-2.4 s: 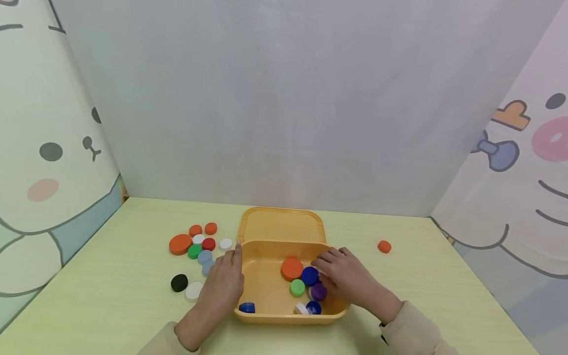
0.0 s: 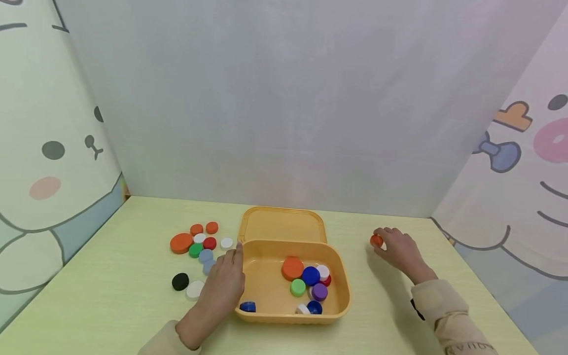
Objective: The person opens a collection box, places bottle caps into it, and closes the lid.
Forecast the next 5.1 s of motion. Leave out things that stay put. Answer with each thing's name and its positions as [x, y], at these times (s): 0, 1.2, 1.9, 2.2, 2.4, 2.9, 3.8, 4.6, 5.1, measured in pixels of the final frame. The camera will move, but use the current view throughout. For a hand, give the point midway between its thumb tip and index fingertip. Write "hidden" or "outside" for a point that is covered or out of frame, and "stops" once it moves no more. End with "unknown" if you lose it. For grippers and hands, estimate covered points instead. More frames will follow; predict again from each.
small orange bottle cap: [377, 241] [320, 272] [306, 291] [305, 293] stops
right hand: [379, 244] [319, 280] [304, 299] [304, 302] [304, 303] [311, 279] [337, 262] stops

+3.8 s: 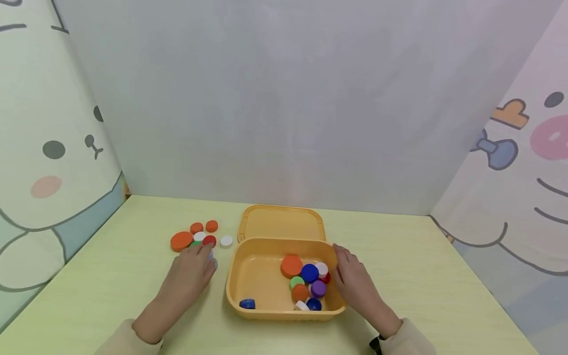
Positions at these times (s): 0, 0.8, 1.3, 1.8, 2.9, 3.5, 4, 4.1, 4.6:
white bottle cap: hidden [197, 285] [199, 286] [200, 266] [271, 272] [276, 283] stops
left hand: [211, 258] [196, 292] [198, 293] [196, 272] [270, 278] [276, 289] [268, 277] [263, 272] [221, 259]

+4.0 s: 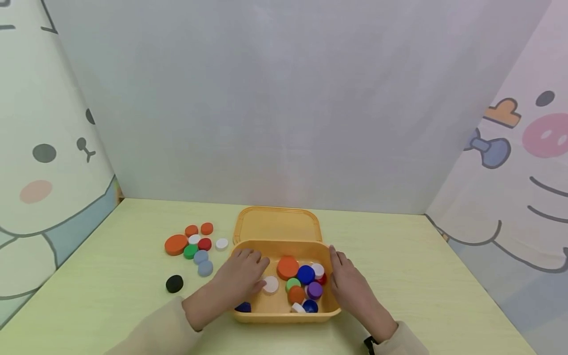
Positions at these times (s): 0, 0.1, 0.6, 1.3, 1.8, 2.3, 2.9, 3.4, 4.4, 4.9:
black bottle cap: [174, 284] [174, 284] [174, 283] [174, 282] [175, 282] [186, 269] [226, 254] [252, 267] [256, 280] [254, 280]
left hand: [264, 280] [259, 275] [216, 262] [171, 288] [169, 290] [180, 278] [222, 261] [249, 272] [251, 287] [254, 279]

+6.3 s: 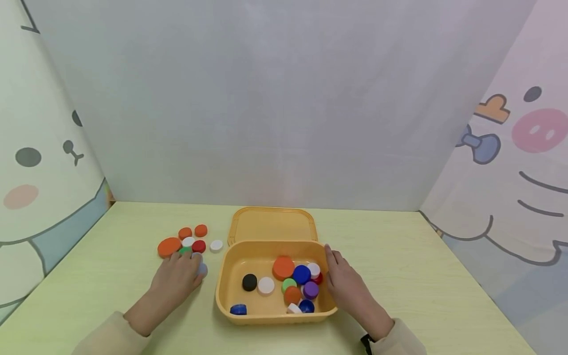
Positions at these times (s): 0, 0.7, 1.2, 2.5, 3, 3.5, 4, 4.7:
pale blue bottle cap: [201, 270] [201, 269] [206, 252] [267, 265] [266, 267] [263, 267] stops
left hand: [194, 275] [195, 275] [201, 257] [264, 270] [262, 272] [258, 271] [257, 272] [211, 252]

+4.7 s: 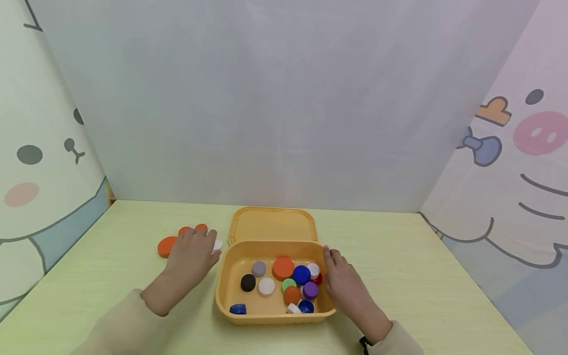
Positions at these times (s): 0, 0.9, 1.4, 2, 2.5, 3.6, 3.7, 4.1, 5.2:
pale blue bottle cap: hidden [198, 255] [198, 255] [202, 247] [226, 247] [259, 290] [259, 292] stops
left hand: [211, 251] [190, 262] [192, 261] [196, 251] [222, 250] [259, 292] [259, 293] [257, 298] [238, 256]

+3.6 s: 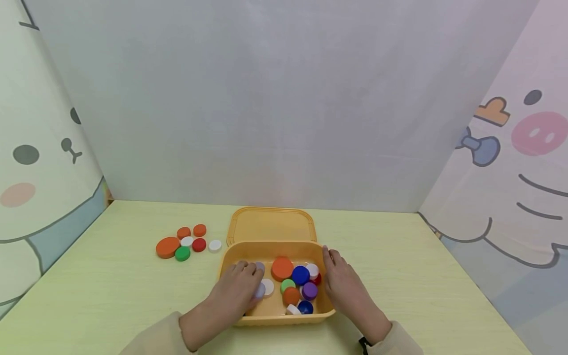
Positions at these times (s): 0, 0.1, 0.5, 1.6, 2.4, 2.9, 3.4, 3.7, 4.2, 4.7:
white bottle cap: [215, 246] [215, 246] [215, 246] hidden [217, 244] [217, 245] [217, 245] [215, 244] [215, 231] [242, 243]
left hand: [258, 293] [258, 294] [256, 298] [237, 257] [212, 247] [211, 249] [211, 250] [210, 249] [210, 238] [238, 248]

